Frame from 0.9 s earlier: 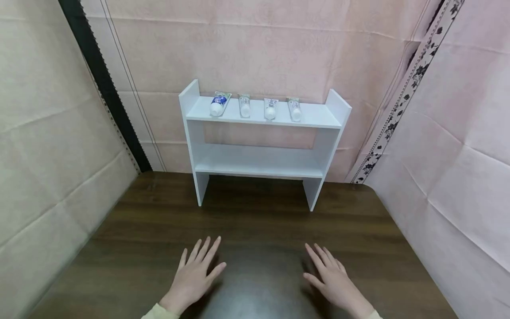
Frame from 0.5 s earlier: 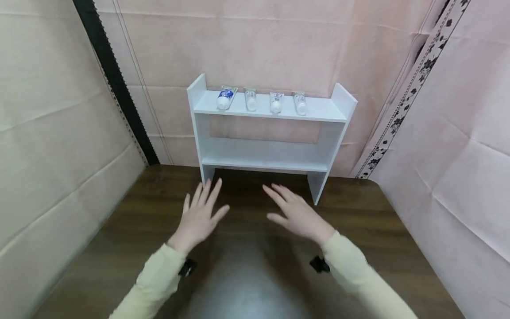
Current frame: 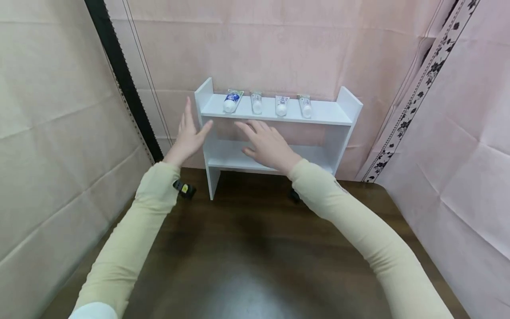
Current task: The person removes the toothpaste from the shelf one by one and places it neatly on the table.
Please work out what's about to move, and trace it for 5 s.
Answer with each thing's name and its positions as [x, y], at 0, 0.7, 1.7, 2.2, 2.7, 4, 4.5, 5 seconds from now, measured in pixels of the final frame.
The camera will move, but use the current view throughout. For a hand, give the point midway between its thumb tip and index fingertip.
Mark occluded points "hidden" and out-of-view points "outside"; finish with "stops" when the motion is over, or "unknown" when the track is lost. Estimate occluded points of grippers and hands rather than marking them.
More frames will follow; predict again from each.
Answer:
blue and green toothpaste tube: [232, 101] [233, 97] [234, 170] [227, 236] [221, 244] stops
white and green toothpaste tube: [257, 103] [257, 103] [257, 103] [257, 103] [257, 103] [258, 110] [259, 138] [264, 222]
left hand: [200, 109] [204, 98] stops
right hand: [237, 136] [223, 111] [235, 180] [224, 244] [222, 259] [259, 112] [266, 152] [267, 223]

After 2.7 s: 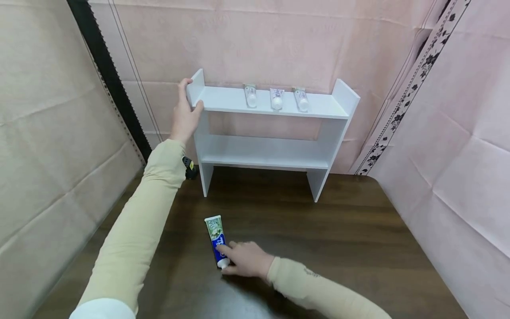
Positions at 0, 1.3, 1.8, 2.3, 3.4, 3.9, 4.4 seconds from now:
white and green toothpaste tube: [251, 97] [253, 103] [255, 134] [261, 219] [258, 239] stops
white toothpaste tube with blue lettering: [277, 99] [277, 99] [277, 99] [277, 99] [277, 99] [276, 102] [280, 122]
right hand: [218, 257] [254, 106] [262, 148] [264, 219] [266, 136] [272, 106] [281, 129]

